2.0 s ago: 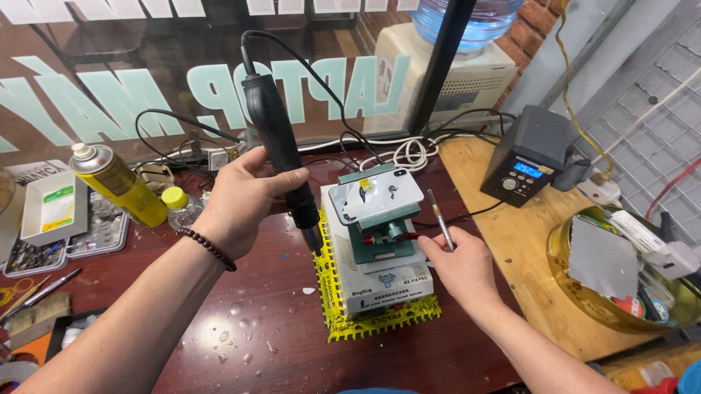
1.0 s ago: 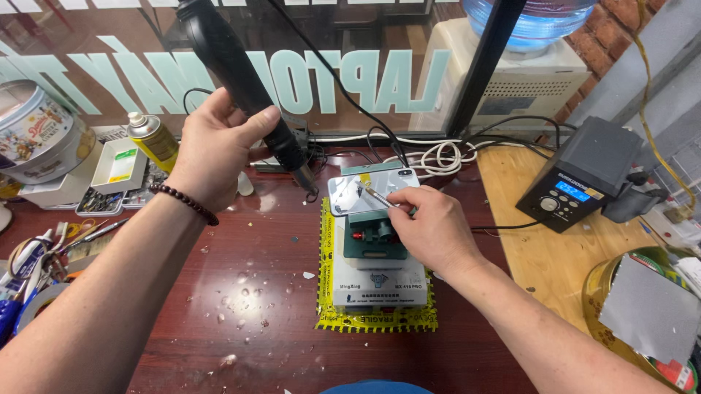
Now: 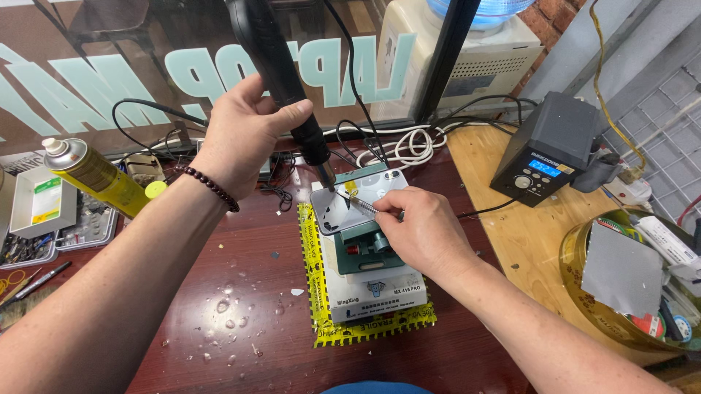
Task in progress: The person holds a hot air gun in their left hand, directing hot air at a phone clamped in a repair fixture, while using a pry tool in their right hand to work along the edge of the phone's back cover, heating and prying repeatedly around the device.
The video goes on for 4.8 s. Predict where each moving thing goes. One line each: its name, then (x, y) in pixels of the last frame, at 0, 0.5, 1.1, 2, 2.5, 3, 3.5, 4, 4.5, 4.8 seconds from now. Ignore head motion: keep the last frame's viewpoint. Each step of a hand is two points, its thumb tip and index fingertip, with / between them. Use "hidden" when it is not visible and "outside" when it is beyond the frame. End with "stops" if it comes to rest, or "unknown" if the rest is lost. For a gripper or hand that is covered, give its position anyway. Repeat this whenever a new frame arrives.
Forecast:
thin metal pry tool: (368, 207) (370, 198) (363, 202) (362, 203) (361, 201) (358, 201) stops

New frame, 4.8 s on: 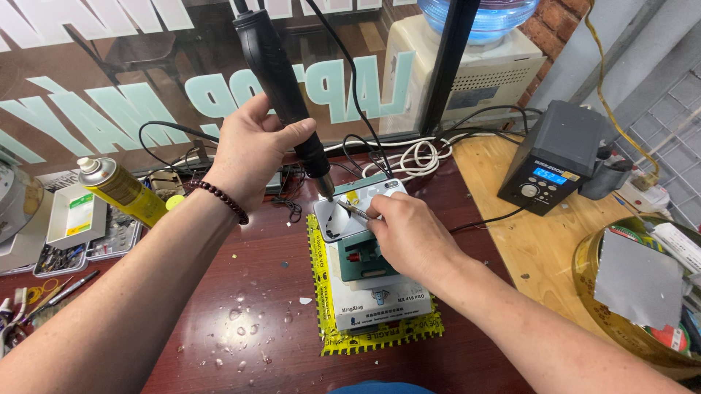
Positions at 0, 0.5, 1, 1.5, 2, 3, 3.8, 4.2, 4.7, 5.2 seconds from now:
black hot air gun: (285, 98) (243, 117) (251, 104) (281, 99) (284, 100) (227, 137) (231, 136) (233, 136) (231, 141) (231, 145)
thin metal pry tool: (358, 212) (366, 225) (368, 216) (364, 213) (363, 213) (370, 206) (373, 200) (368, 209) (379, 195) (369, 205)
left hand: (311, 124)/(305, 103) (268, 141)/(266, 120) (279, 126)/(276, 108) (307, 122)/(301, 99) (309, 126)/(303, 102) (252, 161)/(250, 141) (257, 158)/(256, 138) (259, 160)/(257, 142) (257, 164)/(254, 143) (256, 168)/(254, 152)
right hand: (371, 222)/(372, 217) (376, 238)/(381, 232) (378, 222)/(380, 224) (378, 216)/(381, 220) (376, 218)/(381, 220) (386, 210)/(392, 213) (384, 204)/(388, 207) (386, 214)/(392, 214) (393, 204)/(394, 208) (384, 209)/(386, 214)

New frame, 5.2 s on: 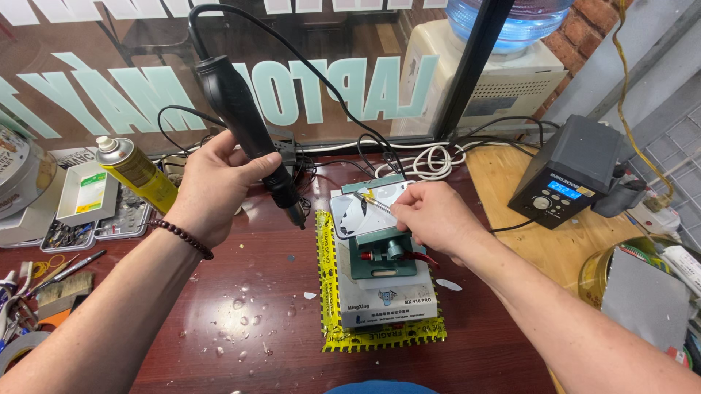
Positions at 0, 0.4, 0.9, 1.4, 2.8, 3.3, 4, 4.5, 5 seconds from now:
black hot air gun: (251, 135) (251, 135) (279, 94) (292, 93) (299, 92) (296, 92) (293, 93) (288, 94) (240, 138)
thin metal pry tool: (381, 205) (400, 193) (381, 204) (380, 196) (375, 192) (374, 191) (375, 191) (372, 193) (366, 187)
left hand: (273, 159)/(272, 144) (273, 160)/(271, 139) (304, 122)/(302, 99) (315, 122)/(312, 101) (321, 122)/(318, 100) (318, 120)/(315, 98) (316, 122)/(312, 102) (311, 123)/(308, 100) (263, 162)/(261, 144)
right hand: (396, 210)/(397, 216) (409, 199)/(410, 203) (399, 216)/(402, 209) (402, 198)/(400, 193) (396, 190)/(391, 187) (395, 192)/(392, 190) (396, 192)/(393, 190) (394, 192)/(392, 191) (383, 190)/(383, 190)

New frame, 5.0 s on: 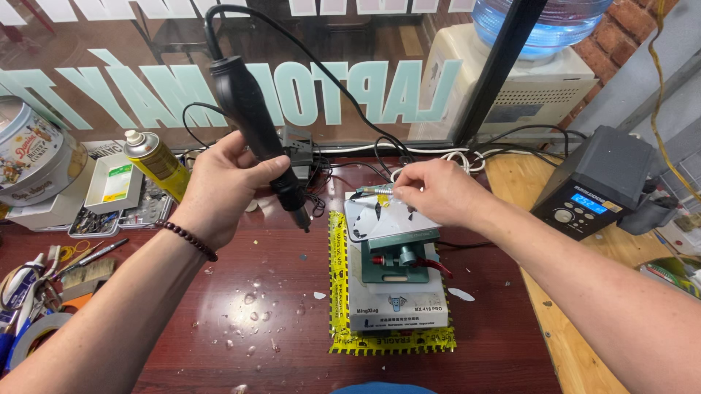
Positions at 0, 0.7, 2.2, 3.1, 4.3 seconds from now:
black hot air gun: (261, 137) (253, 135) (310, 102) (306, 104) (322, 107)
thin metal pry tool: (382, 190) (403, 206) (393, 211) (388, 225) (386, 223)
left hand: (282, 161)/(280, 143) (275, 160)/(271, 149) (331, 132)/(330, 110) (330, 133)/(330, 108) (342, 135)/(341, 112)
right hand: (399, 195)/(399, 195) (422, 214)/(424, 208) (409, 216)/(414, 215) (405, 236)/(407, 232) (404, 230)/(404, 233)

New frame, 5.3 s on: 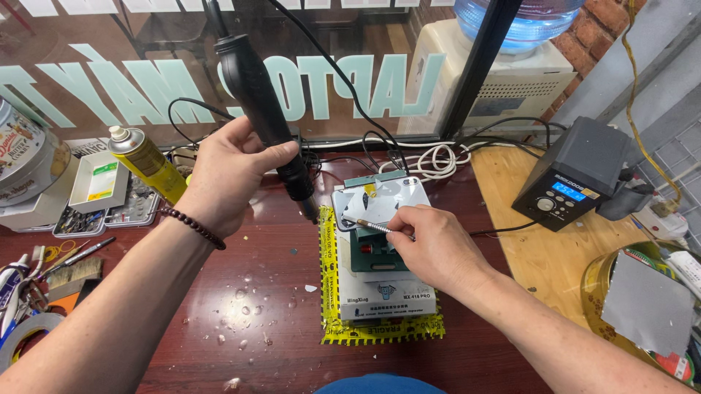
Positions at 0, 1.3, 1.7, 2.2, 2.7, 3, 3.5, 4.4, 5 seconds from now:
black hot air gun: (267, 121) (298, 112) (294, 111) (278, 108) (283, 108) (276, 102) (292, 96) (295, 93) (286, 98)
thin metal pry tool: (376, 227) (373, 221) (371, 220) (372, 220) (374, 221) (381, 210) (377, 211) (377, 210) (393, 211)
left hand: (292, 148)/(290, 125) (319, 140)/(318, 116) (316, 140)/(315, 119) (301, 135)/(299, 111) (307, 136)/(305, 113) (300, 129)/(297, 106) (317, 122)/(315, 97) (319, 124)/(317, 101) (309, 126)/(308, 101)
right hand: (391, 236)/(394, 232) (388, 225)/(391, 223) (387, 224)/(390, 224) (390, 226)/(393, 223) (392, 224)/(395, 221) (398, 216)/(401, 211) (393, 219)/(395, 216) (396, 217)/(397, 214) (412, 220)/(413, 217)

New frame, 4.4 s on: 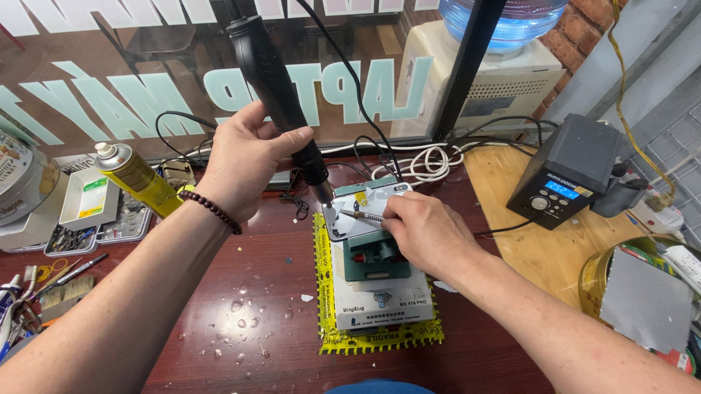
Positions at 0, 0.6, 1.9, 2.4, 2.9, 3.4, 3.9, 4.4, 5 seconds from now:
black hot air gun: (280, 104) (271, 109) (291, 105) (292, 106) (255, 124) (239, 137) (245, 147) (272, 134) (272, 136)
thin metal pry tool: (369, 217) (385, 218) (370, 212) (370, 212) (372, 213) (346, 224) (376, 236) (372, 230) (365, 227)
broken back glass shard: hidden hidden (331, 214) (331, 214) (332, 209) (318, 230) stops
left hand: (305, 134)/(303, 110) (295, 136)/(294, 111) (314, 132)/(312, 107) (316, 133)/(314, 109) (282, 149)/(280, 127) (263, 163)/(261, 140) (271, 172)/(267, 151) (299, 160)/(296, 141) (300, 164)/(295, 151)
right hand: (388, 224)/(390, 220) (404, 225)/(405, 222) (386, 221)/(390, 215) (385, 221)/(388, 218) (385, 219)/(389, 217) (358, 229)/(362, 229) (393, 244)/(395, 237) (391, 234)/(389, 226) (383, 226)/(379, 224)

